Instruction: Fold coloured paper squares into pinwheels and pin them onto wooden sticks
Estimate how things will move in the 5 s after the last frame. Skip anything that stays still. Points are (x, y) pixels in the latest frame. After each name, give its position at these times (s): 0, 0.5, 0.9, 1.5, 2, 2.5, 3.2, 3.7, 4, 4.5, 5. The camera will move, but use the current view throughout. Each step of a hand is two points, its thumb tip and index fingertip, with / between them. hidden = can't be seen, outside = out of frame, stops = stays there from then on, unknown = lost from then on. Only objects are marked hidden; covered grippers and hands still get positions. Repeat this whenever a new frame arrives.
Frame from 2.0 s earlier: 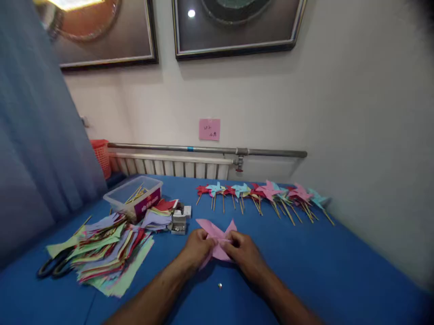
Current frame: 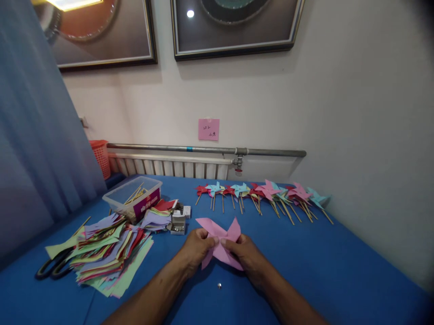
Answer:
pink paper pinwheel: (220, 241) (221, 241) (221, 240) (221, 241) (242, 222) (244, 222) (235, 227) (241, 222) (241, 223) (239, 225) (229, 235)
left hand: (223, 238)/(216, 242) (220, 238)/(214, 243) (223, 235)/(214, 243) (224, 238)/(215, 242) (211, 234)/(208, 242) (215, 287)/(219, 286) (204, 254)/(209, 260) (203, 258)/(207, 263) (204, 258)/(207, 264) (208, 252)/(207, 259) (212, 234)/(215, 240)
right hand: (218, 239)/(219, 241) (219, 238)/(220, 238) (219, 239)/(219, 239) (220, 238)/(221, 239) (241, 221)/(246, 224) (243, 220)/(248, 224) (235, 225)/(238, 228) (241, 222)/(245, 226) (241, 222)/(244, 226) (239, 223)/(239, 223) (227, 232)/(226, 235)

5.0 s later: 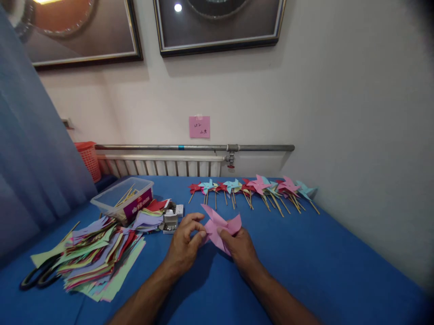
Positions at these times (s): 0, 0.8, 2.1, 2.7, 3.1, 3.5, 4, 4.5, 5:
pink paper pinwheel: (220, 230) (215, 235) (214, 236) (214, 236) (214, 236) (214, 236) (214, 236) (215, 233) (210, 238)
left hand: (202, 231)/(205, 236) (209, 236)/(208, 242) (206, 233)/(205, 242) (206, 234)/(206, 240) (206, 233)/(205, 241) (206, 234)/(206, 240) (205, 236)/(207, 241) (206, 234)/(207, 236) (213, 238)/(206, 236)
right hand: (217, 228)/(217, 230) (210, 234)/(212, 239) (209, 234)/(212, 238) (209, 233)/(211, 239) (207, 233)/(209, 235) (208, 233)/(209, 235) (209, 234)/(212, 240) (212, 231)/(212, 234) (208, 234)/(209, 236)

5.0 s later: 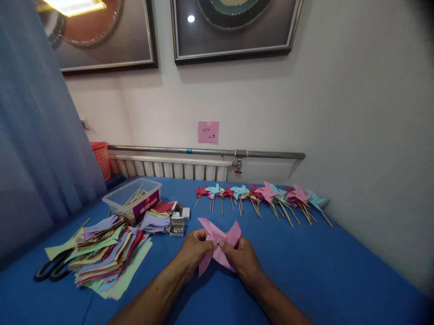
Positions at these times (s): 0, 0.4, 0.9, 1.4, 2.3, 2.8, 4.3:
left hand: (221, 243)/(215, 241) (221, 242)/(215, 243) (221, 246)/(217, 245) (227, 248)/(224, 244) (221, 240)/(214, 244) (226, 246)/(219, 245) (142, 177)/(139, 186)
right hand: (216, 239)/(216, 242) (216, 241)/(215, 244) (215, 244)/(214, 245) (219, 246)/(217, 249) (221, 243)/(221, 244) (220, 245)/(225, 246) (224, 242)/(226, 243)

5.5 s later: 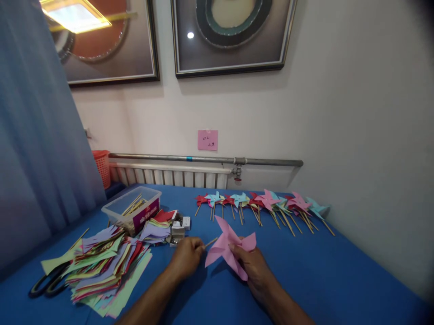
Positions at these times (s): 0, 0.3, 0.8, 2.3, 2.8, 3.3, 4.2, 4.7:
left hand: (203, 247)/(204, 255) (214, 254)/(211, 260) (218, 252)/(212, 262) (220, 253)/(215, 264) (222, 253)/(215, 263) (219, 254)/(214, 264) (222, 253)/(217, 265) (222, 253)/(219, 265)
right hand: (229, 243)/(229, 244) (226, 245)/(228, 247) (224, 247)/(227, 249) (222, 250)/(226, 252) stops

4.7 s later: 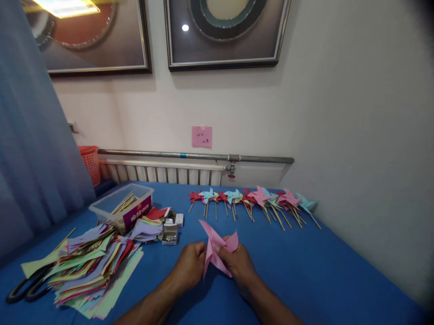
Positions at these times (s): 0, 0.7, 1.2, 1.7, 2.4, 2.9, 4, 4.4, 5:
pink paper pinwheel: (216, 247) (217, 247) (217, 247) (218, 246) (214, 241) (203, 227) (213, 223) (205, 221) (215, 229)
metal thumbtack: hidden hidden hidden hidden (213, 240) (202, 226) (212, 222) (204, 220) (215, 229)
wooden stick: hidden hidden hidden hidden (196, 276) (203, 268) (209, 260) (200, 256) hidden
left hand: (214, 249)/(211, 260) (212, 249)/(208, 261) (216, 248)/(210, 261) (213, 249)/(209, 262) (217, 244)/(206, 254) (209, 235)/(204, 245) (213, 242)/(207, 248) (209, 240)/(202, 247) (214, 247)/(206, 254)

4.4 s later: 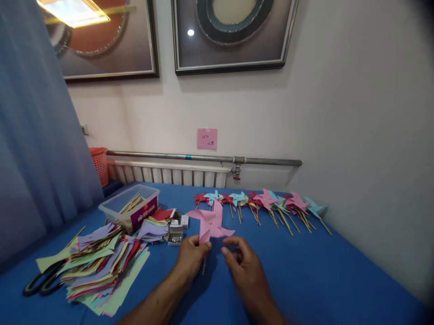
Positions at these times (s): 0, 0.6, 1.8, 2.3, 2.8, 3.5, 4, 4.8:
pink paper pinwheel: (211, 223) (220, 231) (218, 235) (219, 235) (216, 232) (221, 244) (221, 246) (220, 241)
metal thumbtack: (210, 222) (220, 231) (218, 235) (218, 235) (215, 231) (220, 243) (221, 245) (219, 240)
wooden stick: (205, 258) hidden (209, 273) (209, 272) (206, 267) hidden hidden (196, 271)
left hand: (215, 242)/(208, 250) (220, 249)/(212, 256) (223, 245)/(215, 255) (223, 248)/(215, 255) (218, 249)/(213, 252) (212, 260)/(210, 260) stops
right hand: (221, 248)/(222, 247) (228, 240)/(232, 242) (225, 246)/(230, 246) (226, 246)/(231, 246) (238, 232)/(237, 238) (236, 250)/(231, 240) (233, 258)/(230, 252) (238, 234)/(235, 220)

